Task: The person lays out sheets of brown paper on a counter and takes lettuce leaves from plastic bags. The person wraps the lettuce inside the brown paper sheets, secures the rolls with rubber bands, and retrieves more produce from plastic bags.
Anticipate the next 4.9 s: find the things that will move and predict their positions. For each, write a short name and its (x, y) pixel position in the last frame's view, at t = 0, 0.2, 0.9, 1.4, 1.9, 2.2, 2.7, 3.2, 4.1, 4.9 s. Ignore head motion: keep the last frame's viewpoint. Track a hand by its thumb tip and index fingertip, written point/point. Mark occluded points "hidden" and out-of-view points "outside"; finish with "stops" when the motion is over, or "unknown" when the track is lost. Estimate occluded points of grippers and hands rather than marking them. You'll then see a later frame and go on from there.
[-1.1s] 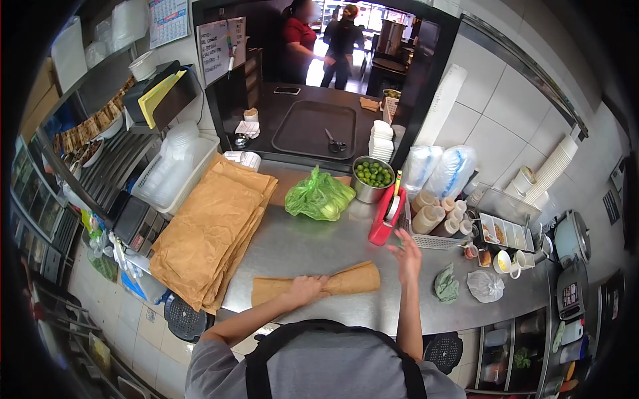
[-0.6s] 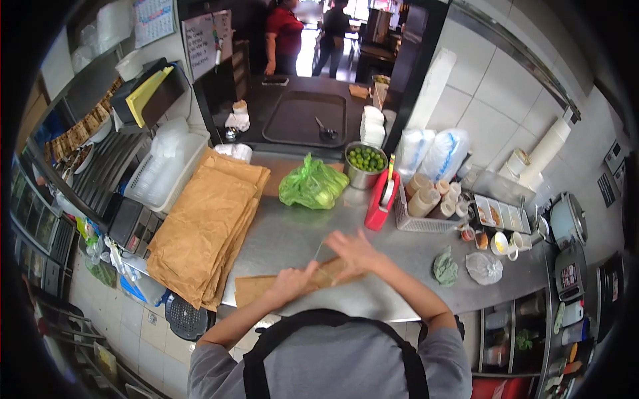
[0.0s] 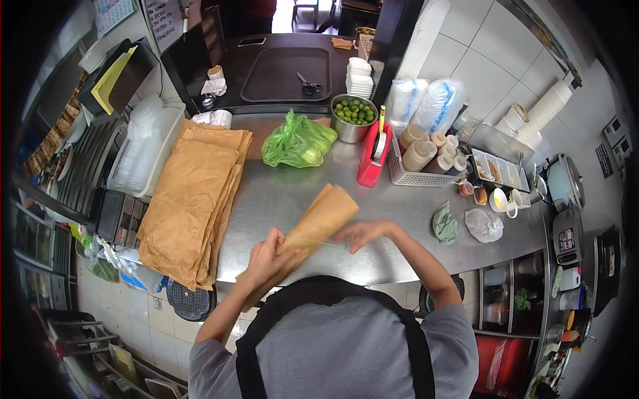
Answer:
rolled brown paper bundle: (300, 242) (291, 230) (319, 216) (304, 220) (289, 234) (311, 249) (391, 250) (434, 225) (431, 208) (426, 206)
thin green rubber band: (312, 241) (297, 249) (315, 222) hidden hidden hidden hidden hidden hidden hidden
flat brown paper sheet: (192, 199) (192, 199) (192, 199) (192, 199) (192, 199) (192, 199) (192, 199) (192, 199) (192, 199) (202, 188)
left hand: (297, 250)/(280, 241) (291, 223)/(275, 221) (310, 225)/(309, 196) (297, 232)/(316, 214) (298, 241)/(317, 232) (316, 257)/(335, 252) (376, 257)/(390, 236) (435, 223)/(436, 212) (407, 215)/(410, 206) (214, 211)/(211, 209)
right hand: (351, 253)/(344, 245) (319, 275)/(308, 275) (370, 204)/(363, 184) (364, 199)/(354, 181) (340, 228)/(330, 206) (326, 254)/(307, 229) (417, 200)/(420, 195) (440, 228)/(452, 215) (427, 207)/(434, 195) (387, 183)/(393, 167)

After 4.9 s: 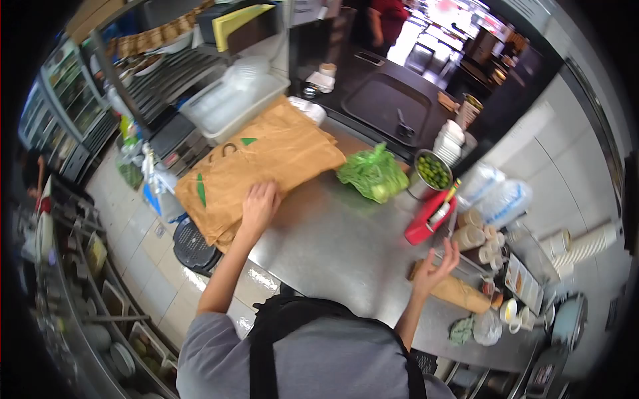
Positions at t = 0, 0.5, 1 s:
flat brown paper sheet: (272, 165) (333, 256) (338, 242)
left hand: (275, 193)/(274, 189) (325, 299)/(335, 293) (318, 244)/(315, 220)
right hand: (435, 251)/(447, 240) (413, 259)/(423, 246) (358, 271)/(373, 254)

